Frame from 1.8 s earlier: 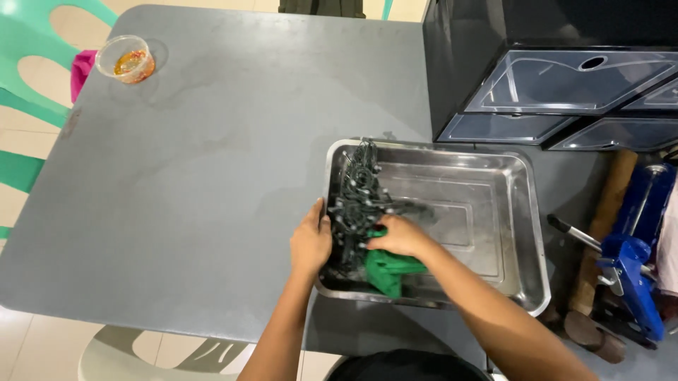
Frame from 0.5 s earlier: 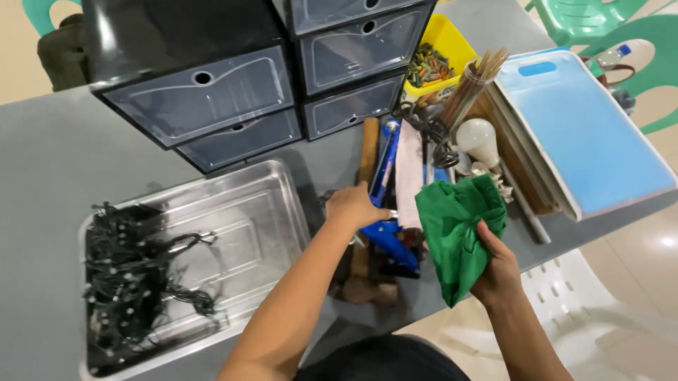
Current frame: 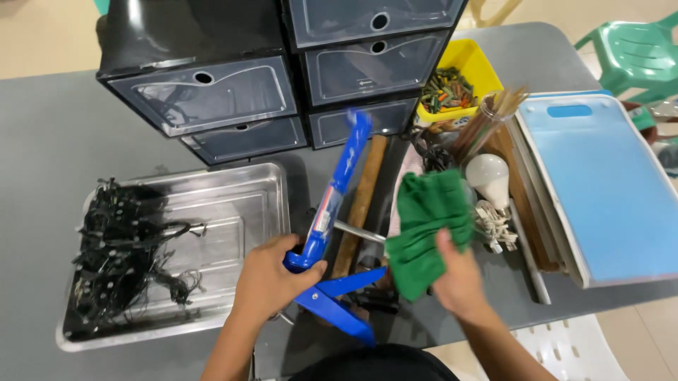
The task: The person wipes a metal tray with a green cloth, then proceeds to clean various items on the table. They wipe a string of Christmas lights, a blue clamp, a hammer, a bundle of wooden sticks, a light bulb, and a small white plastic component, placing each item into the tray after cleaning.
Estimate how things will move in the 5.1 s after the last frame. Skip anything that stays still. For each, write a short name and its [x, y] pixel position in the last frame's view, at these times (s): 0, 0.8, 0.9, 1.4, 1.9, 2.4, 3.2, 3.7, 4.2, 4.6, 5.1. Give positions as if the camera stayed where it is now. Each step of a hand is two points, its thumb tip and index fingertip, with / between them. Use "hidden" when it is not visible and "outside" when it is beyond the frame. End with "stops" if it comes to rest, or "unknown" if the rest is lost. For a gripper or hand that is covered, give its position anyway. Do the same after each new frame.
green cloth: [429, 228] [404, 168] [451, 116] [438, 147] [383, 225] [391, 221] [419, 253] [434, 240] [469, 200] [420, 219] [370, 244]
blue caulking gun: [323, 233] [392, 230] [402, 227] [397, 222] [365, 190] [369, 185] [324, 201] [360, 202] [464, 184] [441, 160] [280, 233]
left hand: [322, 266]/[303, 250] [378, 240]/[390, 240] [381, 247]/[396, 244] [370, 235]/[383, 228] [349, 228]/[359, 212] [348, 212]/[369, 196] [351, 230]/[319, 196] [391, 266]/[364, 201] [420, 296]/[405, 211] [418, 288]/[385, 206] [283, 291]/[266, 236]
right hand: [445, 232]/[431, 211] [396, 204]/[377, 186] [430, 164]/[416, 137] [428, 169]/[456, 124] [378, 280]/[373, 232] [394, 268]/[401, 207] [426, 275]/[418, 218] [435, 217]/[443, 205] [501, 179]/[537, 138] [411, 216]/[472, 169] [368, 233]/[360, 199]

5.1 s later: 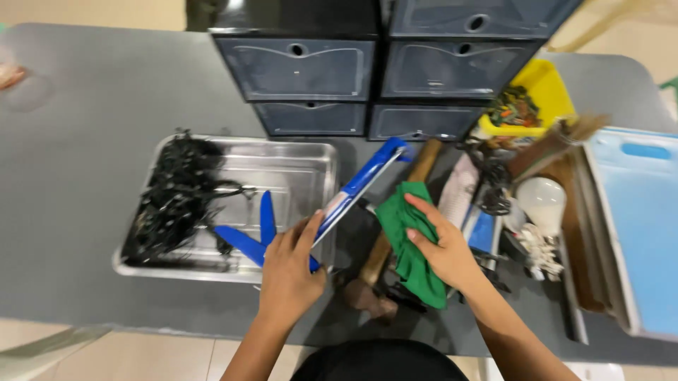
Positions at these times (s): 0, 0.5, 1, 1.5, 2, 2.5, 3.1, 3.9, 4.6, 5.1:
green cloth: [411, 243] [303, 235] [257, 234] [285, 224] [482, 257] [531, 266] [457, 227] [481, 208] [353, 234] [356, 241]
blue caulking gun: [331, 212] [235, 213] [210, 207] [213, 215] stops
pink paper-wrapped bundle of rods: [458, 193] [458, 193] [458, 193] [458, 193] [458, 193] [453, 205] [463, 204] [493, 196] [341, 183] [303, 209]
left hand: [319, 268]/[318, 211] [246, 257]/[225, 208] [216, 237]/[206, 207] [250, 243]/[236, 204] [416, 224]/[418, 212] [456, 215]/[440, 201] [431, 259]/[428, 235] [451, 241]/[448, 214] [337, 275]/[339, 258] [310, 267]/[302, 258]
right hand: [411, 232]/[411, 197] [294, 227]/[283, 197] [247, 223]/[248, 192] [285, 237]/[298, 195] [500, 251]/[478, 235] [550, 260]/[532, 241] [457, 203]/[448, 204] [467, 199]/[473, 191] [338, 232]/[346, 221] [347, 229]/[358, 219]

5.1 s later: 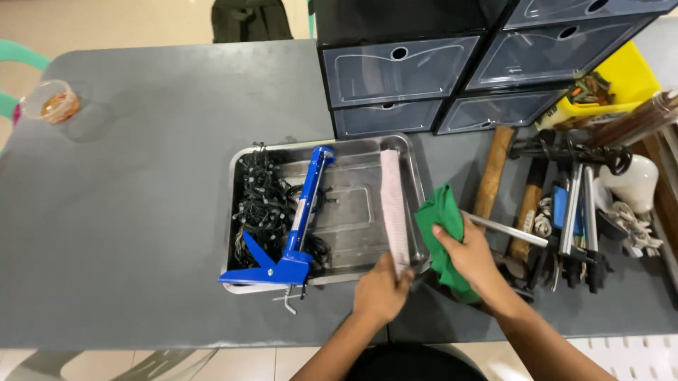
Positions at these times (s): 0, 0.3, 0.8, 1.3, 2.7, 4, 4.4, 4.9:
green cloth: [444, 238] [450, 265] [575, 260] [646, 223] [545, 230] [623, 152] [572, 208] [448, 227]
pink paper-wrapped bundle of rods: [394, 212] [407, 217] [409, 209] stops
silver tripod leg with black braces: [506, 230] [506, 230] [507, 228] [547, 172] [520, 195] [605, 171] [570, 153] [451, 178]
left hand: [405, 269]/[390, 261] [429, 266]/[396, 267] [495, 223]/[497, 218] [515, 199]/[498, 182] [502, 201]/[499, 220] [586, 215]/[574, 215] [560, 197]/[537, 193] [443, 218]/[430, 219]
right hand: [436, 227]/[440, 215] [440, 254]/[440, 244] [589, 242]/[574, 236] outside/[648, 192] [554, 213]/[539, 201] [651, 140]/[629, 133] [599, 205]/[584, 203] [457, 205]/[442, 204]

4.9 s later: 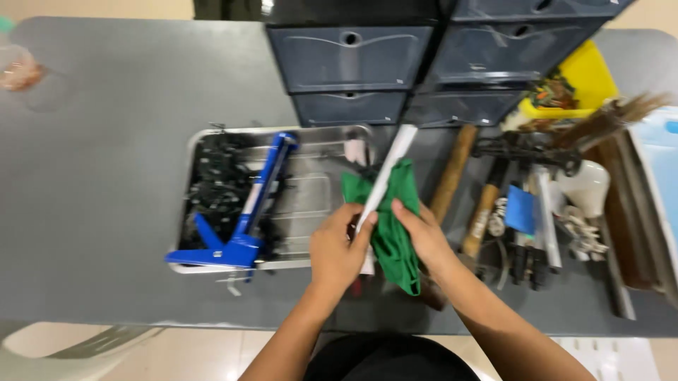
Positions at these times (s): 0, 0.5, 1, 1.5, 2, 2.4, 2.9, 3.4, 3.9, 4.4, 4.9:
green cloth: [390, 224] [361, 225] [504, 238] [610, 288] [611, 266] [537, 211] [520, 197] [568, 178] [426, 175] [322, 211] [459, 233]
silver tripod leg with black braces: [387, 175] [331, 187] [327, 195] stops
single silver tripod tube: [548, 217] [548, 217] [548, 217] [548, 217] [526, 200] [522, 224] [529, 194] [536, 207] [410, 200] [314, 194] [301, 203]
left hand: [373, 215]/[364, 215] [333, 223]/[322, 211] [403, 239]/[401, 222] [555, 239]/[524, 220] [520, 211]/[515, 211] [528, 251]/[518, 234] [509, 250]/[492, 251] [505, 255]/[504, 276] [397, 263]/[388, 260] [309, 243]/[301, 231] [375, 207]/[391, 197]
right hand: [398, 203]/[387, 202] [365, 202]/[362, 202] [539, 226]/[517, 210] [642, 283]/[631, 273] [648, 259]/[621, 248] [545, 210]/[570, 179] [527, 192]/[561, 168] [602, 163]/[583, 147] [440, 155]/[441, 149] [329, 194]/[331, 188] [499, 214]/[458, 200]

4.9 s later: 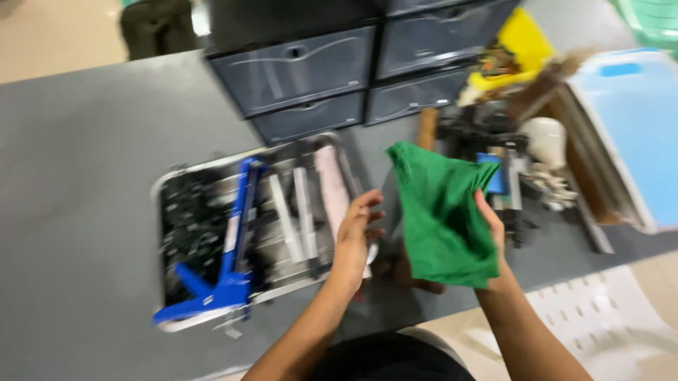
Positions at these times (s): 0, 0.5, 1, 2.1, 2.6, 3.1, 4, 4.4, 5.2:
green cloth: [445, 217] [505, 232] [474, 210] [546, 187] [589, 210] [560, 205] [639, 154] [514, 177] [499, 232]
silver and black two-legged tripod section: [510, 185] [510, 185] hidden hidden [517, 186] [509, 177] [565, 137] [508, 162] [484, 160]
left hand: [361, 211]/[373, 196] [456, 212]/[467, 220] [467, 227]/[450, 215] [510, 211]/[505, 206] [528, 206]/[504, 204] [502, 183]/[500, 196] [492, 188]/[494, 207] [520, 221]/[498, 203] [495, 211]/[470, 172]
right hand: [477, 191]/[437, 186] [552, 197]/[520, 199] [505, 210]/[490, 189] [564, 187]/[542, 180] [598, 211]/[589, 202] [573, 197]/[557, 189] [658, 169]/[633, 146] [525, 183]/[503, 174] [516, 212]/[498, 200]

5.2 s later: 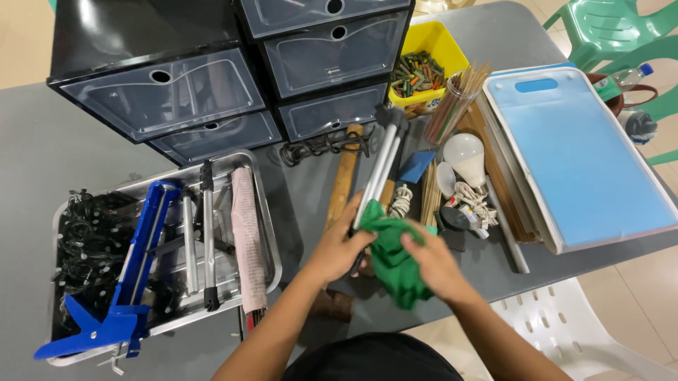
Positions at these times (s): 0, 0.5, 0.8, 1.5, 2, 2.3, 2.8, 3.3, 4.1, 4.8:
green cloth: [395, 254] [415, 207] [456, 186] [425, 185] [323, 217] [269, 239] [235, 277] [425, 275] [467, 285] [412, 342]
silver and black two-legged tripod section: [376, 180] [408, 196] [429, 206] [411, 183] [301, 204] [168, 243] [132, 263] [197, 213] stops
ball-peen hammer with black-tipped wooden handle: [387, 196] [387, 196] [387, 196] [387, 196] [387, 196] [387, 196] [387, 196] [387, 196] [395, 201] [442, 324]
left hand: [378, 236]/[363, 193] [391, 248]/[401, 234] [407, 253]/[429, 258] [399, 261]/[370, 211] [305, 298]/[288, 253] [201, 315]/[190, 282] [196, 320]/[152, 266] [368, 273]/[372, 240] [384, 275]/[403, 249] [456, 322]/[497, 317]
right hand: [409, 233]/[398, 220] [403, 200]/[439, 157] [479, 149]/[463, 143] [420, 173]/[420, 168] [330, 217]/[327, 215] [262, 231]/[270, 227] [226, 278]/[237, 264] [439, 257]/[429, 255] [463, 286]/[461, 274] [413, 332]/[426, 302]

